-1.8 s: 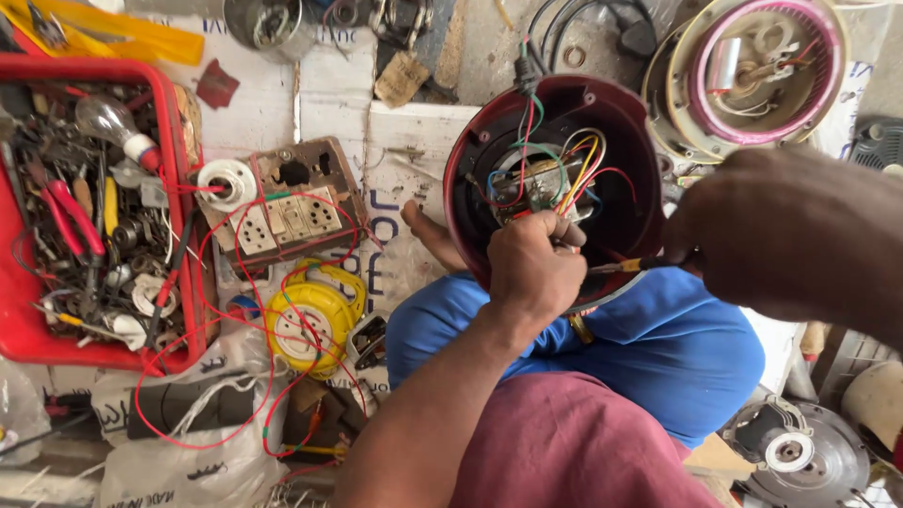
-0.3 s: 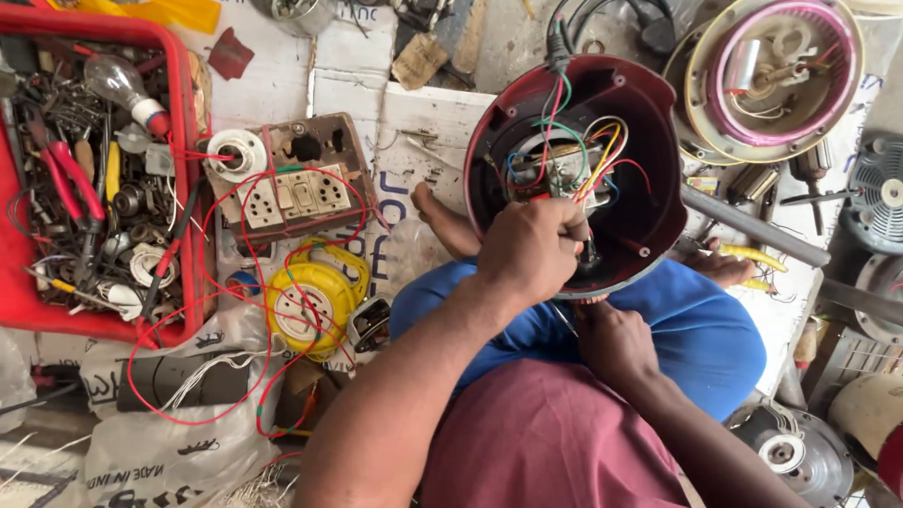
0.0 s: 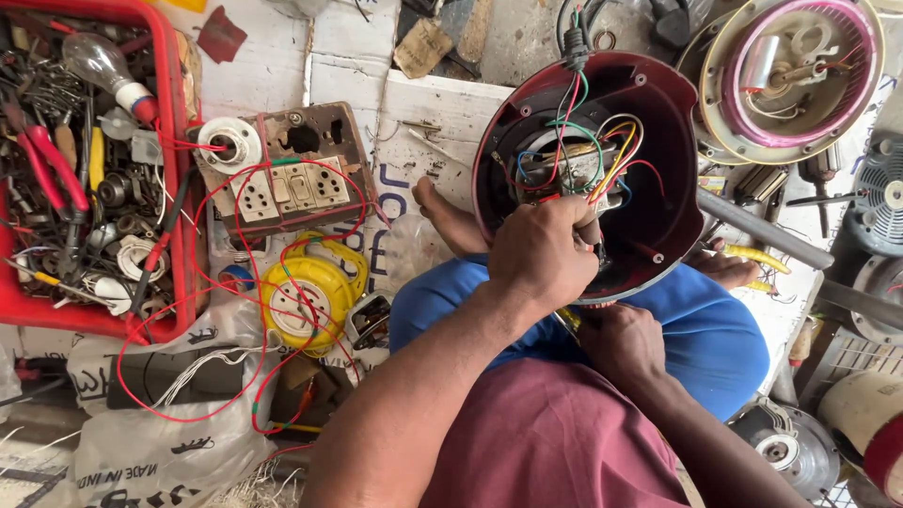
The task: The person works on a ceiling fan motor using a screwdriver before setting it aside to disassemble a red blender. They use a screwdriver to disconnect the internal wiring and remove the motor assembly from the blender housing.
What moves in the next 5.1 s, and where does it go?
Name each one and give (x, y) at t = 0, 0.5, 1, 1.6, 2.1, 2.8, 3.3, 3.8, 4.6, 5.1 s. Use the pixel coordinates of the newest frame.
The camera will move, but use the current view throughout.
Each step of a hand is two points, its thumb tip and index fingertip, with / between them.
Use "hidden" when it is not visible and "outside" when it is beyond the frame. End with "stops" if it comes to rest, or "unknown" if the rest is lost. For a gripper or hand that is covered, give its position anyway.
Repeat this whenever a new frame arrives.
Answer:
red blender housing: (588, 176) (589, 173) (594, 170) (593, 169) (593, 166) (590, 161) (587, 165) (590, 166) (577, 157) (572, 161)
short yellow screwdriver: hidden (638, 354) (674, 291) (663, 269) (648, 278) (636, 281) (659, 280) (669, 266) (634, 279) (631, 286)
long screwdriver with yellow and black taped shaft: (570, 320) (611, 388) stops
left hand: (582, 238)/(590, 238) (583, 236)/(589, 240) (587, 238)/(596, 240) (588, 240)/(595, 238) (588, 240)/(596, 237) (590, 231)/(592, 227) (590, 224)/(597, 218) (598, 240)/(607, 235) (589, 227)/(600, 227) (585, 230)/(598, 224)
right hand: (574, 319)/(578, 311) (641, 372)/(648, 345) (678, 307)/(669, 269) (654, 276)/(659, 262) (646, 293)/(649, 273) (630, 300)/(636, 280) (666, 297)/(667, 271) (670, 275)/(674, 263) (634, 295)/(632, 277) (635, 307)/(634, 284)

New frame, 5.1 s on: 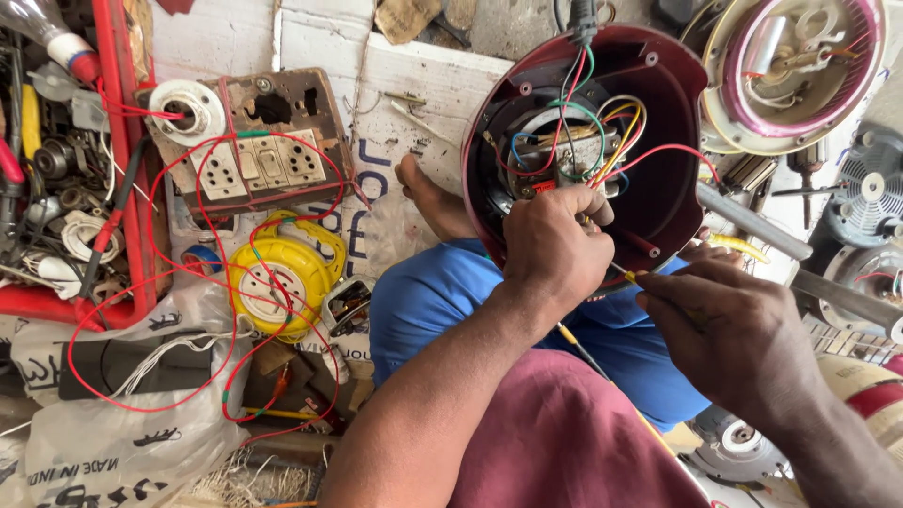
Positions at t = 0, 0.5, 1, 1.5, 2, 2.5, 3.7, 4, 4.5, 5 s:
red blender housing: (584, 155) (588, 160) (588, 162) (585, 161) (583, 175) stops
short yellow screwdriver: (643, 284) (661, 273) (659, 276) (657, 292) (664, 289) (663, 274) (658, 276) (656, 279) (659, 272) (662, 268)
right hand: (648, 305)/(646, 282) (658, 284)/(660, 272) (649, 293)/(651, 273) (650, 307)/(649, 288) (663, 297)/(655, 277) (672, 286)/(668, 275) (670, 293)/(666, 279) (658, 284)/(657, 274) (668, 285)/(664, 271) (667, 279)/(661, 270)

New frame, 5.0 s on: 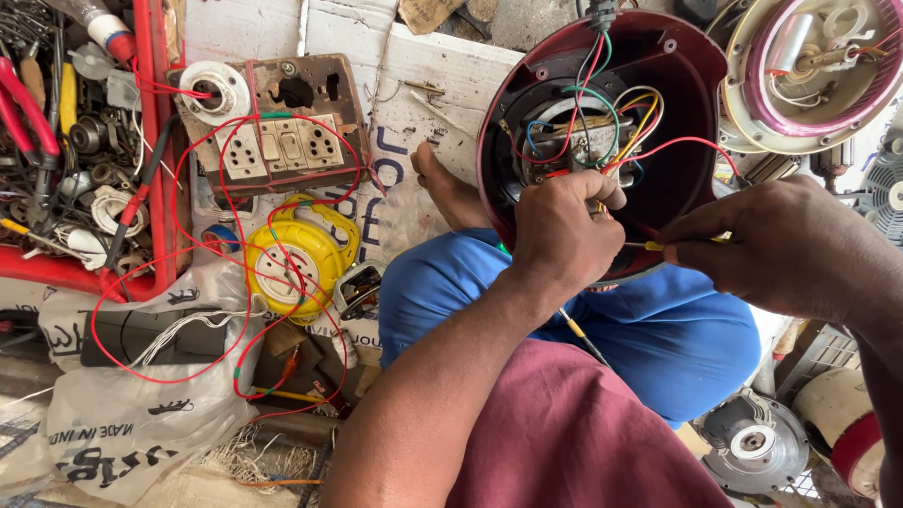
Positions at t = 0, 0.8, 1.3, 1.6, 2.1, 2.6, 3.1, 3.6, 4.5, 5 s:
red blender housing: (601, 145) (597, 143) (593, 143) (595, 140) (604, 134) (600, 125) (597, 129) (597, 135) (595, 136) (595, 150)
short yellow screwdriver: (673, 246) (671, 260) (657, 263) (696, 257) (676, 247) (679, 243) (671, 254) (663, 269) (643, 277) (632, 282)
black switch panel with red knob: hidden hidden hidden hidden (599, 244) (599, 244) (599, 244) (599, 244) (599, 244) (595, 263)
left hand: (603, 214)/(618, 201) (600, 210)/(615, 193) (602, 201)/(611, 189) (607, 202)/(612, 194) (574, 231)/(581, 224) (576, 231)/(571, 230) (572, 228)/(565, 235) (567, 218)/(563, 226) (567, 226)/(574, 225) (590, 231)/(575, 223)
right hand: (678, 255)/(672, 248) (658, 272)/(661, 255) (645, 277)/(641, 256) (693, 271)/(694, 247) (665, 257)/(673, 242) (668, 252)/(677, 242) (663, 268)/(670, 252) (664, 284)/(666, 279) (730, 302)/(729, 283) (582, 284)/(599, 265)

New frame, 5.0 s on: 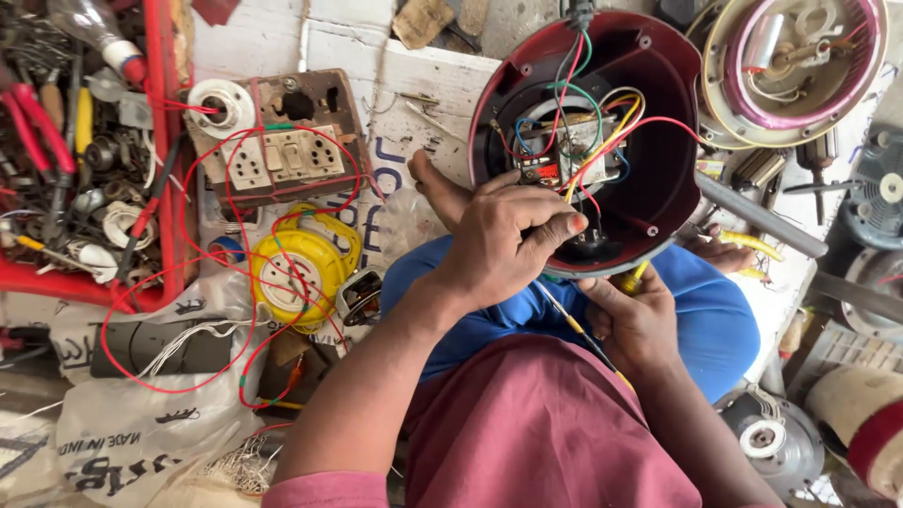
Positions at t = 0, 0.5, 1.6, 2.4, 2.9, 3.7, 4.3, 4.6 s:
red blender housing: (586, 144) (580, 163) (572, 145) stops
short yellow screwdriver: (635, 277) (650, 290) (579, 323) (575, 314) (573, 318) (549, 320) (578, 314) (564, 319)
black switch panel with red knob: (593, 257) (596, 280) (512, 280) (515, 285) (514, 286) (503, 275) (508, 283) (512, 281)
left hand: (585, 225)/(571, 218) (585, 219)/(565, 225) (496, 271)/(517, 258) (494, 276)/(531, 264) (495, 277)/(531, 262) (487, 272)/(521, 260) (487, 273)/(520, 263) (500, 283)/(509, 259)
right hand: (584, 281)/(602, 261) (600, 299)/(615, 290) (560, 349)/(559, 306) (585, 330)/(578, 307) (585, 333)/(578, 312) (550, 339)/(541, 305) (593, 339)/(584, 311) (585, 335)/(584, 311)

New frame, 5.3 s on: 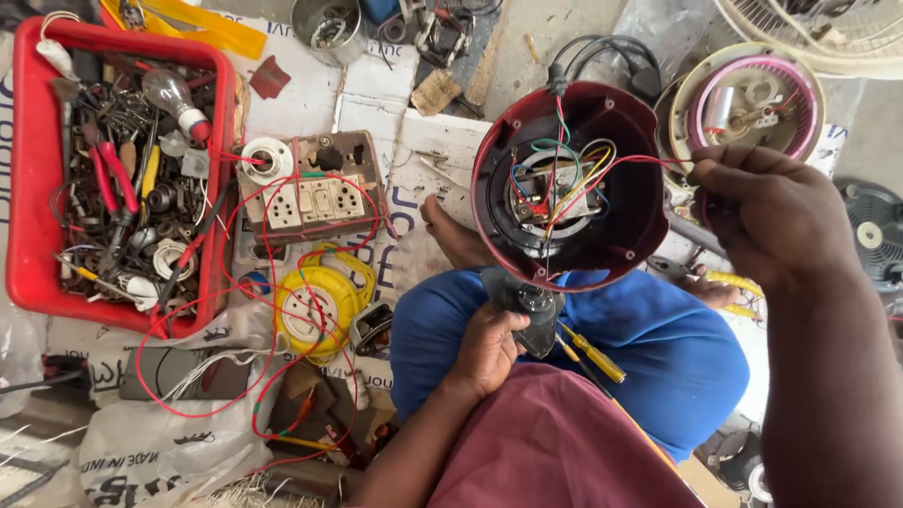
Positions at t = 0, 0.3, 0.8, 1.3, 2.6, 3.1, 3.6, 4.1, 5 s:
red blender housing: (570, 186) (570, 186) (570, 186) (570, 186) (573, 175) (570, 165) (578, 165) (568, 170) (568, 170)
black switch panel with red knob: (526, 309) (529, 309) (530, 305) (529, 301) (540, 293) stops
left hand: (521, 319)/(527, 299) (525, 317)/(528, 299) (527, 315)/(526, 293) (532, 311)/(529, 286) (553, 153)/(539, 124) (538, 162)/(544, 152) (541, 156)/(538, 144) (614, 220)/(594, 166) (411, 226)/(411, 214)
right hand: (692, 176)/(685, 173) (590, 174)/(616, 187) (623, 166)/(640, 156) (624, 217)/(648, 199) (593, 160)/(630, 145) (715, 74)/(695, 65) (739, 149)/(736, 138) (762, 129)/(758, 116) (739, 199)/(747, 157)

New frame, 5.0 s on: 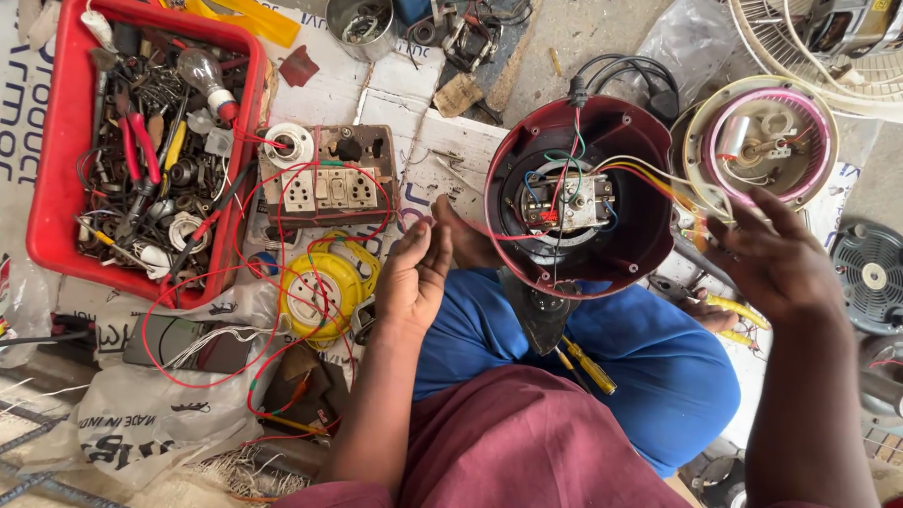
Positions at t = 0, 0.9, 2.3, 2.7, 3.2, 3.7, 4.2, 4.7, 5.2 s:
red blender housing: (580, 196) (580, 196) (586, 121) (593, 163) (590, 187) (579, 154) (598, 155) (626, 170) (610, 194)
short yellow screwdriver: (590, 365) (567, 352) (613, 365) stops
black switch panel with red knob: (540, 309) (540, 309) (540, 309) (540, 309) (540, 309) (521, 219) (497, 109) (486, 139) (473, 151)
left hand: (423, 233)/(423, 222) (503, 215)/(502, 198) (652, 163)/(635, 169) (493, 104)/(505, 102) (476, 139)/(494, 144) (494, 107)/(501, 116) (549, 116)/(541, 97) (454, 129)/(446, 139) (475, 156)/(467, 139)
right hand: (742, 235)/(752, 195) (572, 358)/(566, 345) (639, 218)/(604, 215) (768, 199)/(705, 164) (701, 211)/(698, 190) (661, 184)/(666, 137) (634, 180)/(660, 140) (715, 210)/(717, 175) (709, 230)/(704, 196)

